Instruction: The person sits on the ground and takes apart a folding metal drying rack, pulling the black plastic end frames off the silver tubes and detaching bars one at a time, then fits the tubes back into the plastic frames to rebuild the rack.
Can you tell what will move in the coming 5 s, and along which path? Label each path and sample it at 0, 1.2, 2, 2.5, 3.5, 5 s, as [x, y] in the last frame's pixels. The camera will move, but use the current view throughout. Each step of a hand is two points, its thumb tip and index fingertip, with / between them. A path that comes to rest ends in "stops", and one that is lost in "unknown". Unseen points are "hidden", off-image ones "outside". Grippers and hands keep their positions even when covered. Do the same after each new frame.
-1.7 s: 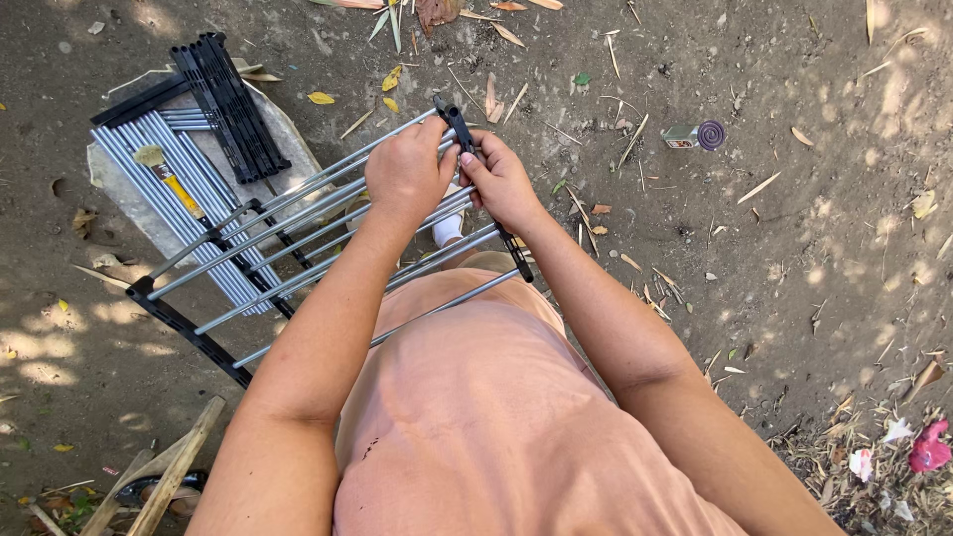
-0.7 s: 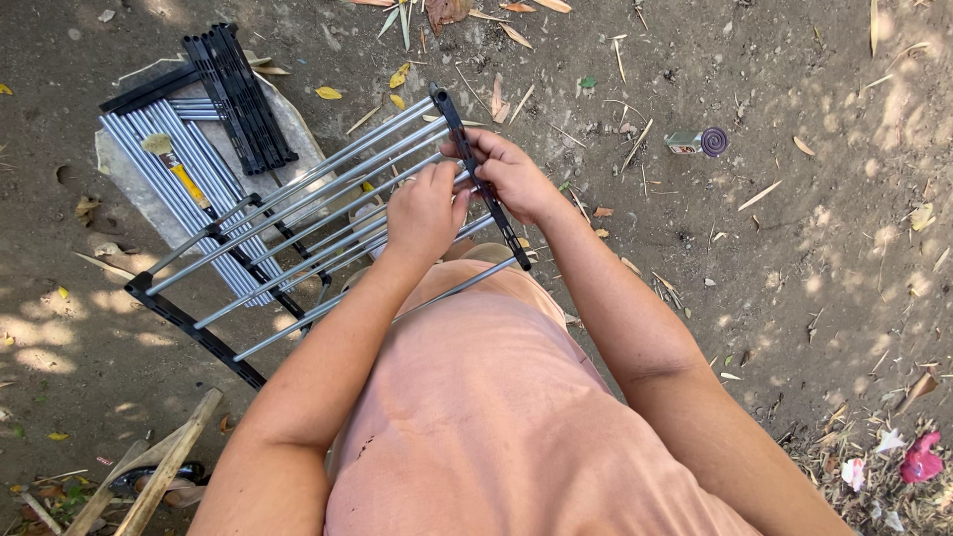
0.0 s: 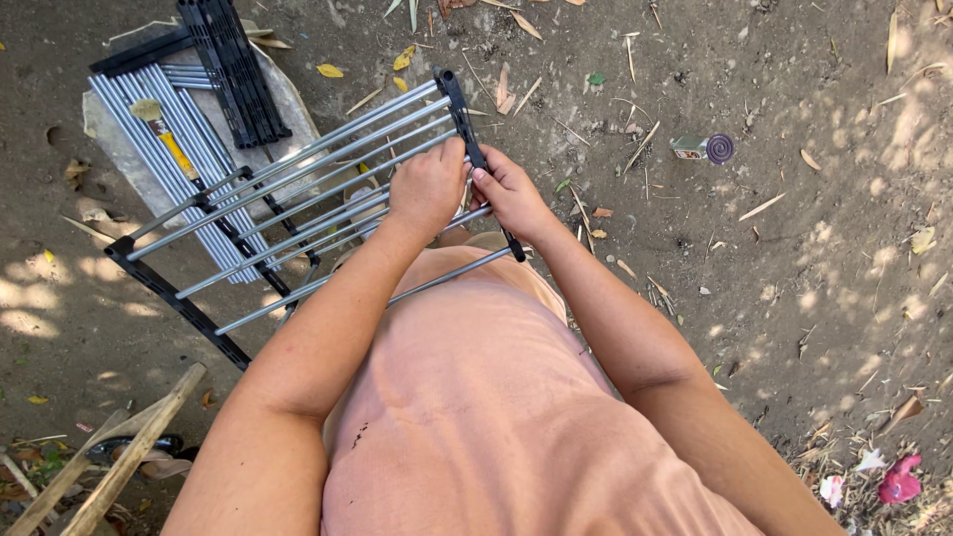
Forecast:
metal tube rack with black plastic frames: [316, 220] [313, 225] [310, 206] [304, 201] [306, 182] [306, 169]
black plastic end frame: [481, 167] [475, 158] [492, 149] [485, 130] [487, 130] [488, 110]
long silver metal tube: [372, 298] [381, 302] [367, 294] [362, 291] [342, 271] [329, 258]
left hand: [470, 165]/[456, 155] [455, 176]/[450, 147] [495, 202]/[486, 189] [489, 194]/[481, 179] [493, 244]/[490, 220] [499, 211]/[487, 198]
right hand: [475, 173]/[464, 155] [492, 201]/[470, 177] [507, 201]/[488, 167] [500, 190]/[486, 165] [551, 163]/[499, 149] [506, 215]/[500, 171]

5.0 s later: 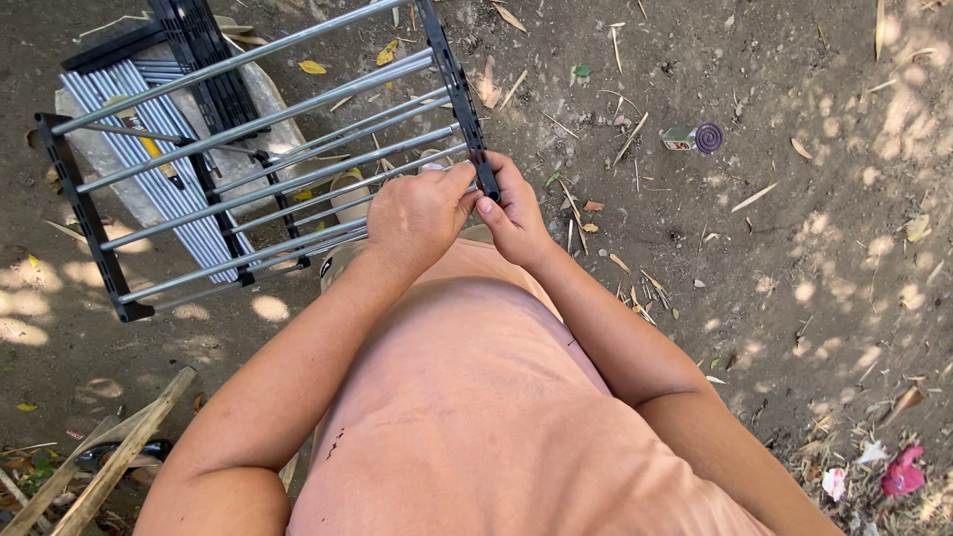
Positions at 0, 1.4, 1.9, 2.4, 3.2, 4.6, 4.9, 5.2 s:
metal tube rack with black plastic frames: [271, 156] [297, 157] [287, 156] [290, 174] [301, 175] [285, 167] [284, 177] [363, 154]
black plastic end frame: [459, 92] [437, 90] [446, 102] [415, 121] [395, 124] [351, 145] [351, 152] [407, 171]
left hand: [473, 196]/[460, 183] [395, 57]/[374, 50] [370, 77]/[360, 75] [410, 14]/outside [369, 16]/outside [320, 28]/outside [319, 26]/outside [390, 11]/[395, 43]
right hand: [480, 200]/[475, 157] [484, 206]/[461, 179] [484, 211]/[461, 180] [468, 235]/[446, 216] [479, 126]/[478, 109] [437, 140]/[444, 163] [468, 148]/[472, 167] [536, 181]/[529, 200]

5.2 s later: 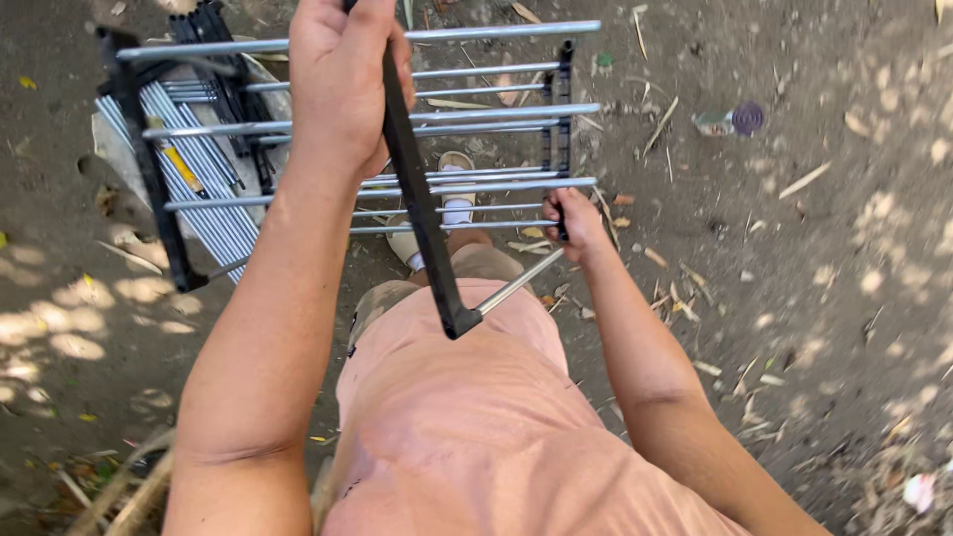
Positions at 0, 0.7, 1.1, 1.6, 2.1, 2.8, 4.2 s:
metal tube rack with black plastic frames: [365, 149] [496, 71] [454, 35] [431, 49] [441, 68] stops
black plastic end frame: [408, 161] [519, 88] [491, 59] [508, 99] [532, 110] [566, 107] [542, 105]
left hand: outside/[387, 24] outside outside [544, 47]/[548, 27] [563, 65]/[566, 35] [551, 158]/[540, 115] [493, 164]/[502, 150]
right hand: [555, 172]/[549, 193] [579, 167]/[567, 183] [525, 111]/[515, 125] [497, 111]/[490, 118] [551, 89]/[567, 66] [555, 49]/[558, 43] [509, 168]/[509, 154]

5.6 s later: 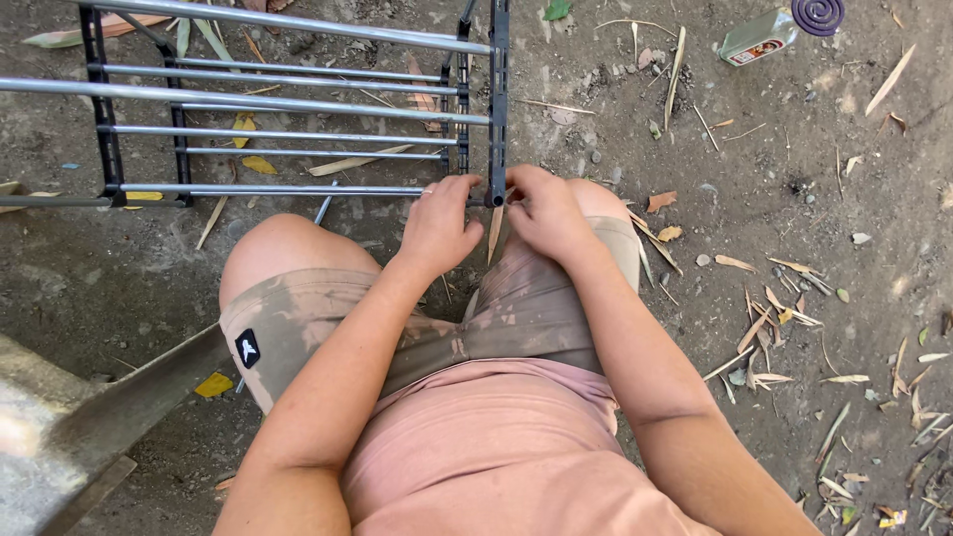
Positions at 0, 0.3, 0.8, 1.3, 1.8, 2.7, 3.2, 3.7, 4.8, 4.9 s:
metal tube rack with black plastic frames: [261, 107] [261, 107] [261, 107] [261, 107] [261, 107] [295, 100] [288, 95] [268, 107] [248, 91] [252, 85]
black plastic end frame: [499, 89] [501, 77] [501, 77] [501, 77] [501, 77] [501, 77] [501, 77] [501, 77] [489, 66] [489, 65]
long silver metal tube: [320, 214] [320, 214] [294, 291] [286, 303] [28, 279] [243, 232] [236, 220] [240, 201] [243, 181] [251, 172]
left hand: [477, 221]/[477, 177] [301, 209]/[297, 207] [313, 252]/[308, 247] [304, 299]/[299, 300] outside [22, 186]/outside [17, 185]/outside [13, 196]/outside [490, 188]/[485, 170] [493, 188]/[488, 162]
right hand: [512, 203]/[499, 181] [486, 272]/[488, 265] [455, 266]/[450, 257] [423, 260]/[414, 249] [285, 302]/[234, 258] [382, 241]/[342, 218] [381, 222]/[333, 204] [333, 197]/[314, 181] [495, 153]/[476, 146] [496, 151]/[480, 159]

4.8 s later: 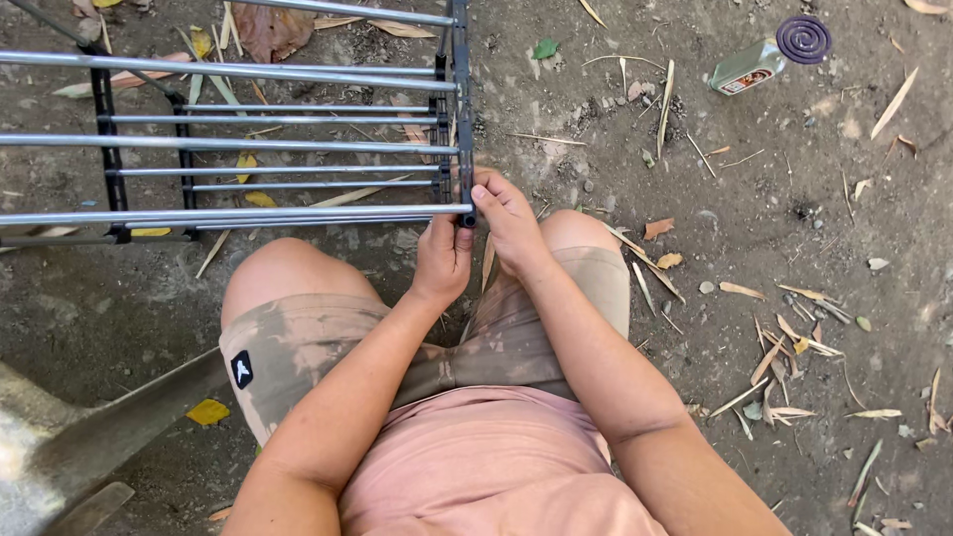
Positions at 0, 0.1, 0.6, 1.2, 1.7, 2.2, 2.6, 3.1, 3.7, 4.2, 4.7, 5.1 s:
metal tube rack with black plastic frames: [238, 134] [239, 128] [236, 131] [218, 134] [209, 125] [186, 133] [187, 132] [219, 132] [209, 146] stops
black plastic end frame: [463, 104] [463, 103] [456, 111] [446, 115] [425, 124] [376, 142] [382, 141] [410, 97] [286, 179] outside outside outside
long silver metal tube: [223, 216] [226, 208] [224, 231] [203, 235] [200, 242] [149, 251] [154, 253] [210, 239] [225, 232] stops
left hand: [471, 219]/[468, 201] [472, 219]/[468, 194] [470, 241]/[470, 198] [437, 90]/[387, 47] [434, 74]/[421, 23] [398, 79]/[399, 30] [404, 76]/[408, 14] [422, 38]/outside [322, 157]/[257, 126] [85, 338]/[39, 325] outside outside
right hand: [475, 185]/[458, 179] [475, 183]/[461, 190] [468, 200]/[459, 206] [457, 212]/[456, 215] [427, 10]/outside outside outside/[386, 14] [461, 2]/[419, 30] [345, 137]/[334, 140] outside [72, 336]/[50, 315] [103, 326]/[87, 306]

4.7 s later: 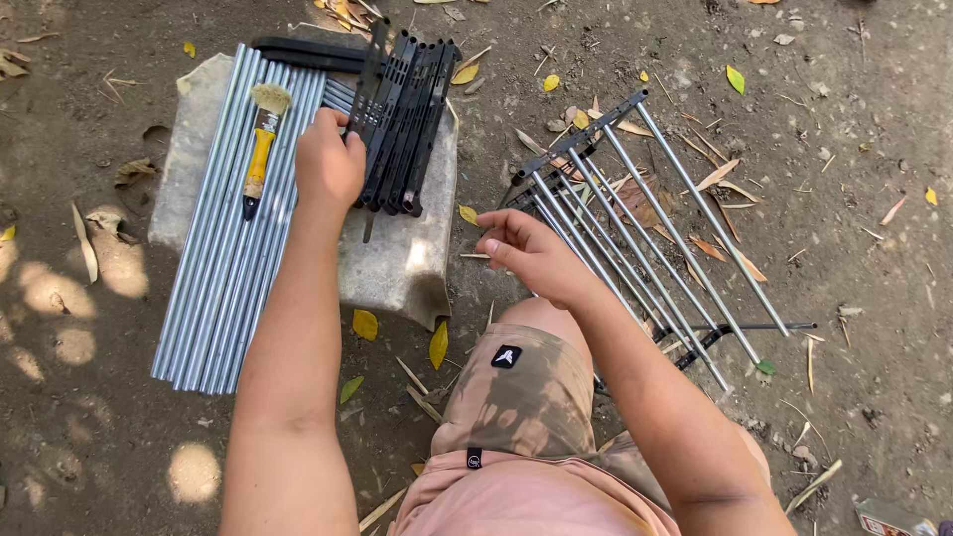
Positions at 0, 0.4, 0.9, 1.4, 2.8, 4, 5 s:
metal tube rack with black plastic frames: [643, 246] [643, 246] [643, 246] [643, 246] [707, 315] [730, 327] [742, 329]
long silver metal tube: [603, 272] [603, 272] [603, 272] [603, 272] [679, 376] [705, 390] [714, 388]
left hand: [359, 119]/[342, 102] [361, 105]/[359, 98] [363, 109]/[337, 87] [543, 157]/[534, 123] [582, 283]/[579, 288] [603, 260]/[610, 270] [605, 254]/[612, 263]
right hand: [488, 246]/[478, 223] [495, 255]/[485, 235] [505, 262]/[494, 242] [631, 330]/[643, 302] [838, 440]/[836, 442] [679, 326]/[692, 330] [651, 295]/[668, 304]

